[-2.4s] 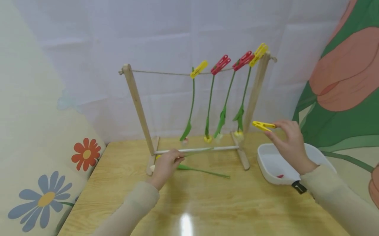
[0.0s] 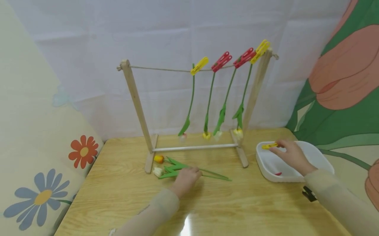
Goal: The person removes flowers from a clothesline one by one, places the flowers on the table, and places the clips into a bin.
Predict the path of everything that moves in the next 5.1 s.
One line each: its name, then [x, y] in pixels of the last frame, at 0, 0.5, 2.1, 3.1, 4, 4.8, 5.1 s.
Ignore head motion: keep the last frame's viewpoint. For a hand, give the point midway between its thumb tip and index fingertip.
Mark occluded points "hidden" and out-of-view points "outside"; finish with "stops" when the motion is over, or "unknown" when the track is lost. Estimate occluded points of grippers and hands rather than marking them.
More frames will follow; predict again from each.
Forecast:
yellow clothespin: [270, 146] [270, 153] hidden [269, 165] stops
left hand: [198, 177] [200, 180] [197, 180] [193, 172] [186, 150] [187, 137] [188, 131]
right hand: [276, 147] [274, 156] unknown

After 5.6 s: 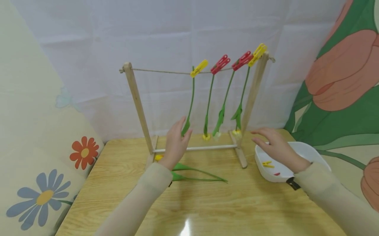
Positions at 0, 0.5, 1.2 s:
left hand: [190, 123] [193, 114] [194, 104]
right hand: [255, 136] [252, 136] [244, 124]

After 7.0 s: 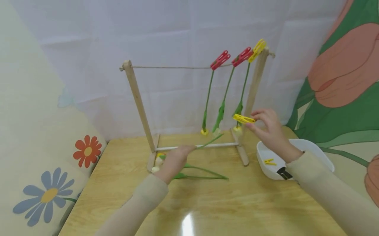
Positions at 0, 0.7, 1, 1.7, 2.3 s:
pale pink tulip: [191, 149] [193, 161] [193, 163] [191, 165] [192, 168]
yellow clothespin: [244, 119] [251, 128] [255, 130] [268, 140] [275, 147]
left hand: [191, 151] [196, 162] [196, 164] [196, 167] [196, 171]
right hand: [251, 124] [260, 133] [264, 134] [277, 141] [283, 148]

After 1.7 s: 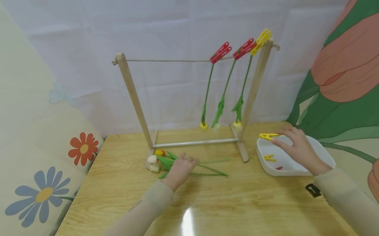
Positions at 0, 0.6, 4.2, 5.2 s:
pale pink tulip: [189, 163] [191, 165] [190, 167] [192, 170]
yellow clothespin: [269, 136] [276, 144] [286, 162] [286, 162]
left hand: [195, 164] [195, 168] [196, 169] [200, 152]
right hand: [279, 138] [284, 144] [289, 150] [283, 140]

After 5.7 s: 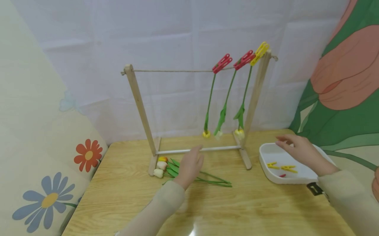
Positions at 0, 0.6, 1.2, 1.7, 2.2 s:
left hand: [204, 151] [205, 136] [207, 124] [210, 113] unknown
right hand: [280, 140] [275, 137] [269, 136] [265, 136] unknown

